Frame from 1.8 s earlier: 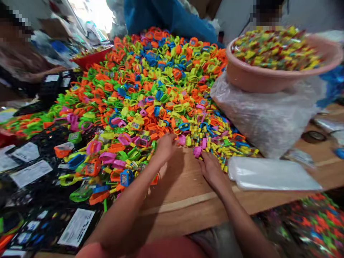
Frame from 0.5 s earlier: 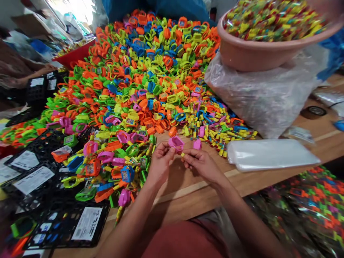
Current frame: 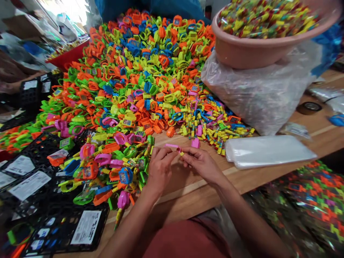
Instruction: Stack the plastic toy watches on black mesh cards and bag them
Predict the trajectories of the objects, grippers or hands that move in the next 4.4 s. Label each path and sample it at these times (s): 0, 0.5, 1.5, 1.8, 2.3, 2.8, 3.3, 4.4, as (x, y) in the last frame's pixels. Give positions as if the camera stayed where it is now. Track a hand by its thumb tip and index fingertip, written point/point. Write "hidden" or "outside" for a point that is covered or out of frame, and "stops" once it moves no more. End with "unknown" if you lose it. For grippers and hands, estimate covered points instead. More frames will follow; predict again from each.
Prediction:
pink toy watch: (172, 147) (175, 150) (152, 141) (152, 141) (152, 141) (152, 141) (152, 141) hidden
pink toy watch: (196, 143) (196, 143) (187, 145) (181, 146) (182, 147) (180, 148) (181, 151) (123, 142)
yellow-capped candy tube: (182, 153) (180, 155) (160, 145) (160, 145) (160, 145) (160, 145) (160, 145) hidden
yellow-capped candy tube: hidden hidden (199, 138) (190, 147) (190, 151) (188, 154) (188, 158) hidden
left hand: (170, 156)/(180, 152) (175, 159)/(184, 157) (189, 149)/(188, 152) (185, 145)/(180, 147) (183, 155)/(186, 152) (181, 157)/(188, 152) (181, 160)/(189, 157) (161, 135)/(163, 136)
right hand: (180, 156)/(176, 151) (181, 156)/(178, 156) (201, 139)/(195, 135) (192, 148)/(187, 144) (189, 152)/(184, 148) (189, 157)/(183, 151) (189, 157)/(183, 160) (191, 162)/(181, 164)

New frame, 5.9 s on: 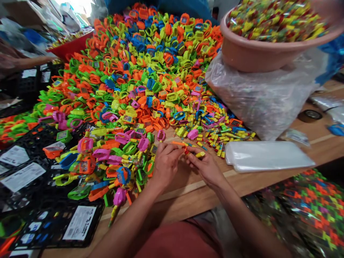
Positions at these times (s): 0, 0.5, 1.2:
left hand: (179, 152)/(187, 151) (181, 153)/(187, 155) (147, 144)/(150, 140)
right hand: (187, 154)/(183, 149) (190, 155)/(184, 151) (193, 149)/(188, 146)

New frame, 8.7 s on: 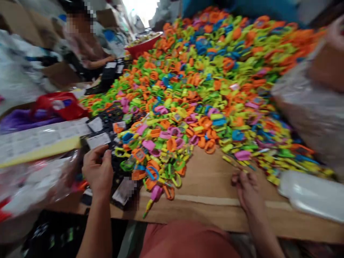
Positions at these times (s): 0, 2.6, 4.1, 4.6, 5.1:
orange toy watch: (210, 147) hidden hidden hidden (203, 156)

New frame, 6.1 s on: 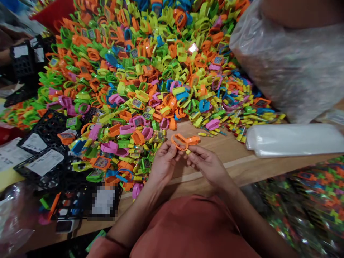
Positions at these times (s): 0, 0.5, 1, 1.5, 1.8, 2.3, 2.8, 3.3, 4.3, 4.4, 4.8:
orange toy watch: (180, 143) (182, 146) (83, 133) hidden hidden hidden hidden hidden hidden hidden hidden
orange toy watch: (193, 140) (193, 140) (193, 140) (193, 135) (193, 136) (192, 139) (127, 118) hidden hidden hidden hidden
orange toy watch: hidden hidden hidden hidden hidden hidden (174, 123) (175, 122) (195, 137) (195, 137) (131, 120)
left hand: (180, 145)/(177, 149) (183, 148)/(182, 153) (113, 120)/(99, 119) (193, 141)/(197, 142) (196, 143)/(201, 143) (191, 146)/(200, 146) (135, 122)/(130, 114) (174, 126)/(173, 127) (188, 144)/(197, 143) (189, 145)/(198, 144) (136, 125)/(137, 119)
right hand: (188, 154)/(183, 149) (186, 154)/(184, 154) (207, 136)/(200, 134) (206, 141)/(203, 140) (201, 145)/(196, 140) (198, 145)/(193, 143) (215, 135)/(210, 132) (206, 152)/(196, 149) (198, 146)/(194, 143) (198, 145)/(194, 143) (215, 135)/(211, 130)

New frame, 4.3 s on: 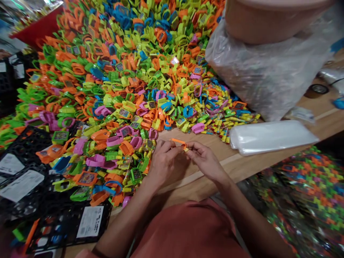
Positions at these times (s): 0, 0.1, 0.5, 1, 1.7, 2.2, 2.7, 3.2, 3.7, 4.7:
orange toy watch: (180, 143) (180, 143) (114, 132) hidden hidden hidden hidden hidden hidden hidden
pink toy watch: hidden hidden hidden hidden (186, 140) (186, 140) (186, 140) (186, 140) (188, 143) (178, 141)
left hand: (175, 150)/(184, 148) (176, 151)/(185, 149) (122, 136)/(123, 130) (157, 124)/(157, 124) (174, 145)/(178, 144) (175, 147)/(185, 146) (179, 149)/(185, 152) (170, 152)/(180, 154) (177, 148)/(185, 148) (180, 147)/(185, 145)
right hand: (185, 151)/(181, 148) (184, 150)/(182, 148) (200, 139)/(197, 134) (204, 139)/(201, 132) (185, 146)/(182, 142) (186, 149)/(182, 142) (187, 148)/(182, 146) (180, 150)/(175, 148) (199, 130)/(197, 130) (186, 147)/(182, 144)

